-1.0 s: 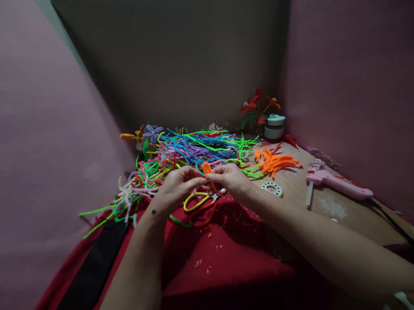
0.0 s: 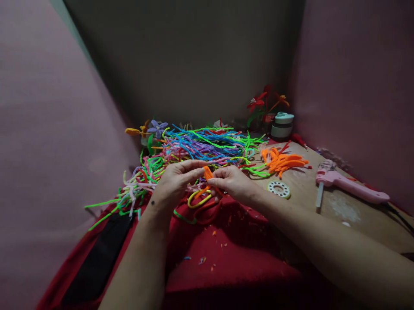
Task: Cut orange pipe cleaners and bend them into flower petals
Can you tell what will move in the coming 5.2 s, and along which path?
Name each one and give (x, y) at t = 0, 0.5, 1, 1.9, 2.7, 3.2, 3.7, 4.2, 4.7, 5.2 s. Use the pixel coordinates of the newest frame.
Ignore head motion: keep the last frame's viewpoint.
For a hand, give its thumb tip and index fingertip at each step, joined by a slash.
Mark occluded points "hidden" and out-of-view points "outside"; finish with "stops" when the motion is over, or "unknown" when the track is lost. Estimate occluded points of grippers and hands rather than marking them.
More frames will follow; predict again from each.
bent orange pipe cleaner: (208, 176) (205, 185) (208, 179) (216, 167) (221, 161) (227, 160) (227, 157) (214, 166) (212, 171) (210, 173)
left hand: (206, 170)/(207, 167) (206, 177)/(204, 180) (209, 173)/(207, 178) (216, 181)/(211, 188) (226, 173)/(224, 172) (237, 176)/(233, 183) (227, 175)/(220, 165) (214, 166)/(211, 166) (209, 174)/(208, 176) (214, 169)/(211, 173)
right hand: (206, 182)/(213, 191) (204, 191)/(211, 198) (206, 185)/(213, 193) (212, 171)/(218, 178) (218, 161)/(220, 165) (224, 158)/(225, 167) (223, 154)/(227, 163) (213, 174)/(214, 177) (213, 177)/(216, 184) (210, 182)/(212, 185)

